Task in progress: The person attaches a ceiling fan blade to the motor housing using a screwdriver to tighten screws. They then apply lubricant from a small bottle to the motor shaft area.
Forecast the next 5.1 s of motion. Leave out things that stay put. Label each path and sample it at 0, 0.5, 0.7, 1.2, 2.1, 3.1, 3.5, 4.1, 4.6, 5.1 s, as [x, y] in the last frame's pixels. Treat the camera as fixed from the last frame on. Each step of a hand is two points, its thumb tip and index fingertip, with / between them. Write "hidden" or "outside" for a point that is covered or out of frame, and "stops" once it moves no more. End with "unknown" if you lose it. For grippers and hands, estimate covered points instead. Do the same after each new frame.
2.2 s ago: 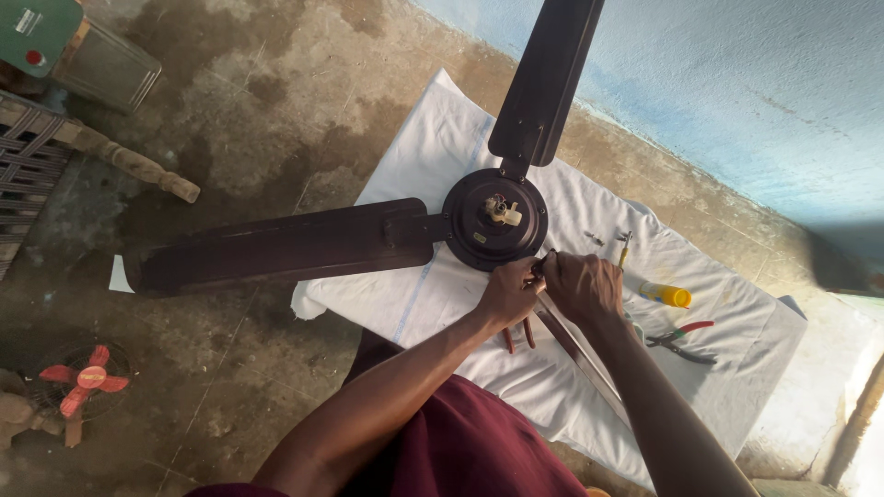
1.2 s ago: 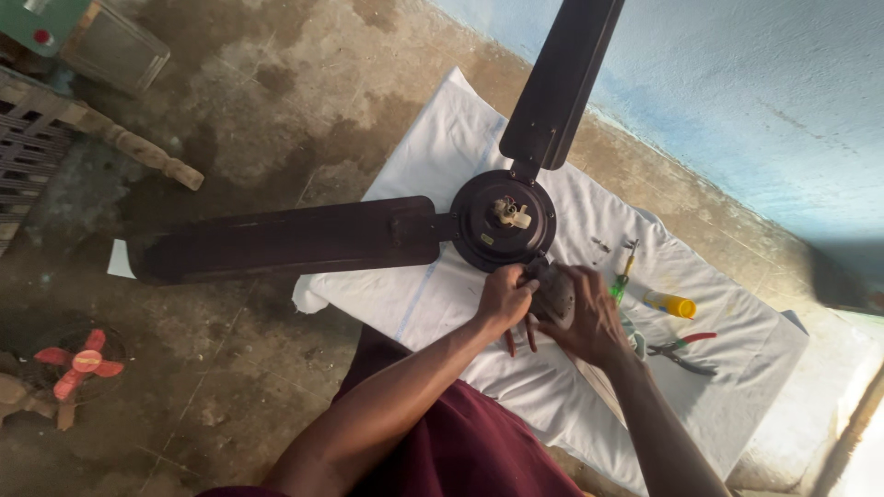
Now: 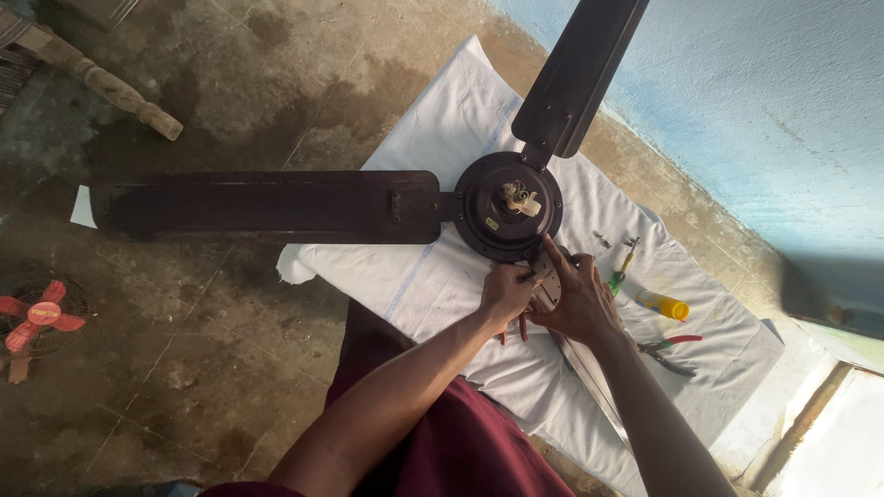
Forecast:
dark brown ceiling fan: [508, 207] [505, 207] [504, 209] [512, 211] [509, 212] [514, 215] [511, 216] [509, 215] [511, 217] [521, 222]
glossy brown fan blade: [594, 376] [594, 377] [590, 375] [581, 381] [583, 384] [577, 386] [565, 389] [562, 371] [572, 381] [596, 398]
small metal screw: [598, 235] [598, 235] [598, 235] [598, 235] [598, 235] [598, 235] [598, 235] [598, 235] [610, 248] [556, 290]
left hand: [543, 274]/[545, 281] [543, 277]/[542, 284] [538, 280]/[537, 285] [540, 284]/[537, 287] [537, 285]/[540, 290] [534, 288]/[535, 292] [531, 291]/[535, 294] [529, 289]/[533, 292] [528, 294]/[529, 295] [512, 296]/[503, 293]
right hand: [526, 321]/[548, 234] [525, 326]/[546, 240] [528, 310]/[541, 242] [551, 254]/[554, 253] [535, 254]/[549, 267] [544, 245]/[547, 264] [531, 268]/[544, 275] [560, 242]/[559, 258] [617, 253]/[617, 251] [561, 296]/[565, 286]

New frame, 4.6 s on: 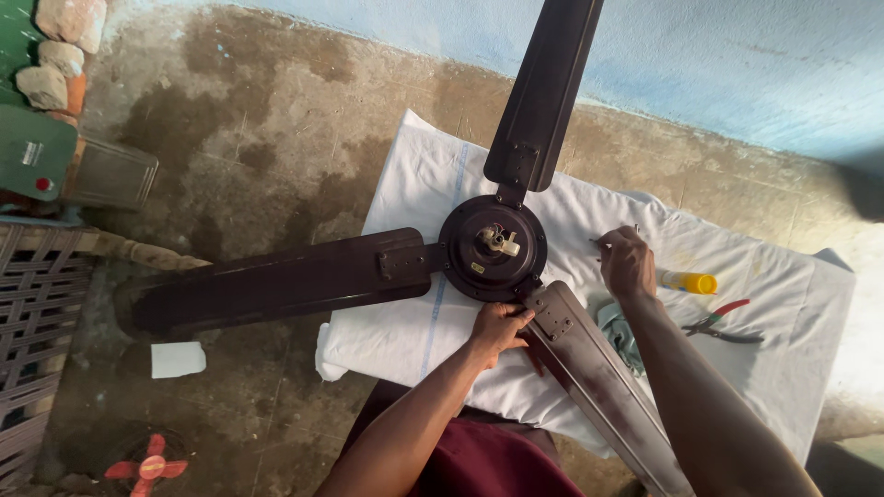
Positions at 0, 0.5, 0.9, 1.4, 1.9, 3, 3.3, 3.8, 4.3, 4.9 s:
glossy brown fan blade: [605, 384] [628, 397] [615, 417] [606, 405] [607, 405] [612, 395] [618, 388] [633, 382] [642, 386] [654, 393]
small metal screw: [597, 242] [553, 301] hidden hidden hidden hidden hidden hidden hidden hidden
left hand: [533, 312]/[537, 312] [515, 321]/[507, 321] [493, 320]/[471, 215] [490, 316]/[479, 220] [490, 316]/[478, 218] [533, 321]/[540, 329] [536, 329]/[542, 328] [539, 321]/[542, 324] [534, 319]/[547, 325] [535, 326]/[546, 327]
right hand: [605, 244]/[603, 242] [559, 306]/[562, 295] [520, 302]/[521, 289] [522, 304]/[514, 296] [513, 296]/[514, 293] [515, 291]/[524, 298] [513, 286]/[525, 295] [519, 286]/[530, 297] [515, 292]/[523, 283] [523, 300]/[511, 284]

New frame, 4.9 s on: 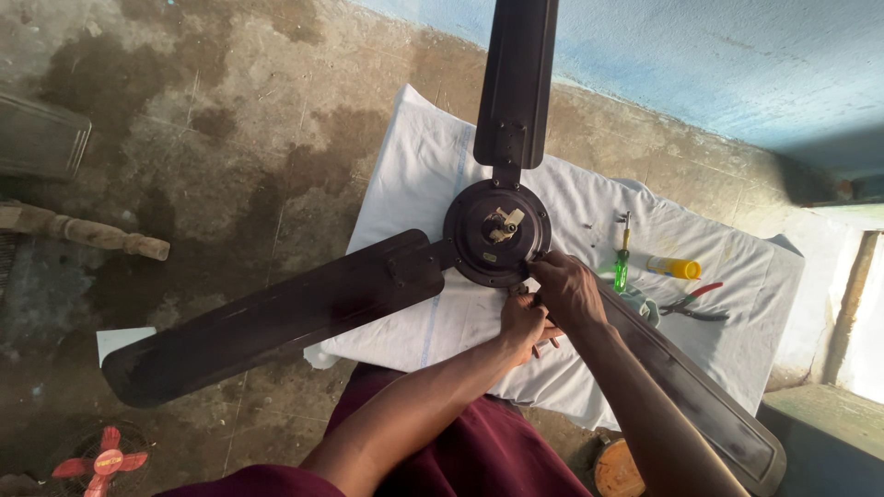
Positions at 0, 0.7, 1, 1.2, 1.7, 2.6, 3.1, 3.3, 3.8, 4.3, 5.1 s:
glossy brown fan blade: [668, 370] [665, 371] [654, 368] [646, 363] [656, 369] [651, 369] [649, 370] [640, 363] [596, 346] [602, 371] [602, 371]
green-handled screwdriver: [623, 254] [623, 254] [623, 254] [623, 254] [623, 254] [623, 254] [623, 254] [623, 254] [626, 252] [604, 247] [556, 257]
left hand: [545, 307]/[556, 308] [549, 309]/[555, 310] [543, 310]/[552, 312] [538, 313]/[548, 314] [543, 311]/[550, 316] [543, 306]/[546, 313] [544, 308]/[544, 311] [544, 305]/[547, 310] [543, 304]/[546, 311] [508, 280]/[483, 256] [512, 264]/[472, 186]
right hand: [541, 283]/[529, 267] [530, 274]/[537, 273] [518, 276]/[535, 285] [521, 274]/[542, 282] [530, 279]/[528, 272] [518, 276]/[534, 293] [523, 272]/[538, 284] [525, 273]/[535, 278] [610, 264]/[618, 273] [621, 261]/[635, 249] [593, 278]/[581, 265]

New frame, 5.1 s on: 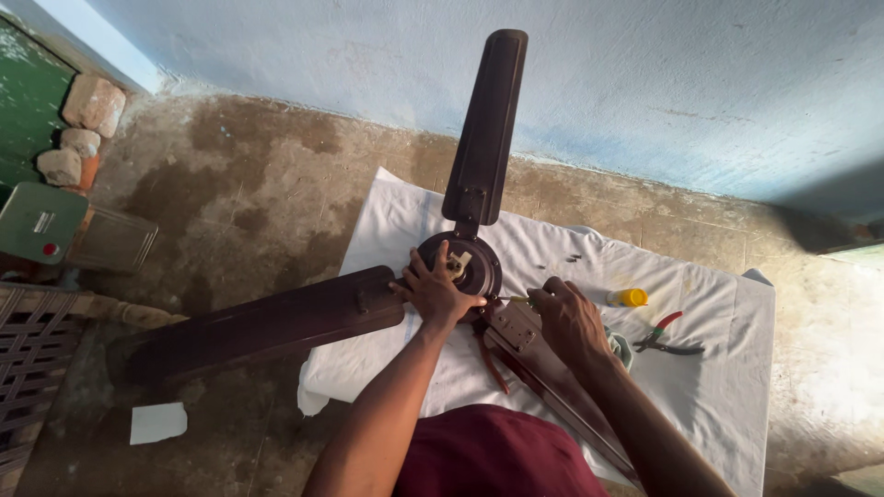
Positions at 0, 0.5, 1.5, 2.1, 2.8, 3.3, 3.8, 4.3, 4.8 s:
green-handled screwdriver: [532, 298] [520, 298] [504, 291] [506, 288] [511, 295] [511, 292] stops
right hand: [542, 302]/[531, 292] [528, 301]/[524, 298] [516, 286]/[506, 281] [512, 288]/[516, 288] [508, 301]/[530, 299] [511, 292]/[530, 296] [509, 293]/[528, 295] [507, 294]/[513, 288] [514, 291]/[506, 283]

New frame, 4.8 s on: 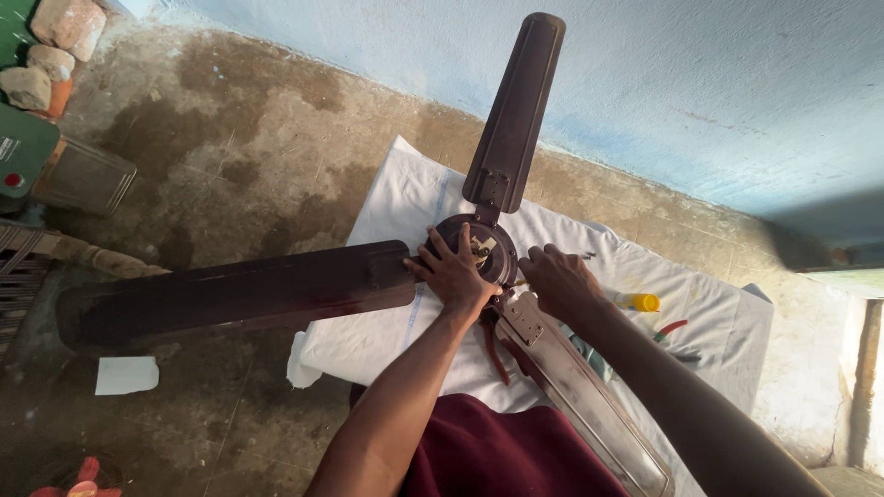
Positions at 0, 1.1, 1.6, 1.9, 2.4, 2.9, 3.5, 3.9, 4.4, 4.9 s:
right hand: [538, 282]/[530, 273] [529, 304]/[545, 293] [528, 294]/[542, 296] [536, 282]/[535, 280] [532, 304]/[545, 288] [528, 298]/[543, 297] [539, 301]/[538, 296] [539, 307]/[537, 306] [534, 305]/[526, 297] [533, 301]/[525, 294]

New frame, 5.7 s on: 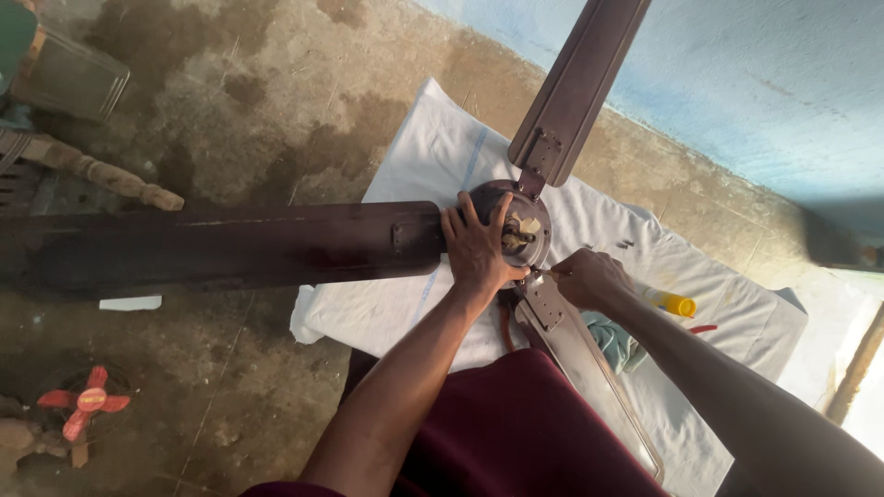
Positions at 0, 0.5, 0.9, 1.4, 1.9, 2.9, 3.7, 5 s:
left hand: [525, 275]/[504, 189] [524, 277]/[505, 186] [521, 273]/[504, 184] [520, 273]/[504, 184] [515, 274]/[500, 184] [519, 276]/[499, 185] [520, 276]/[500, 186] [505, 279]/[502, 185]
right hand: [559, 277]/[552, 274] [558, 283]/[551, 273] [563, 287]/[548, 272] [560, 283]/[561, 278] [558, 289]/[542, 280] [555, 285]/[549, 279] [545, 286]/[544, 271] [542, 283]/[565, 273]

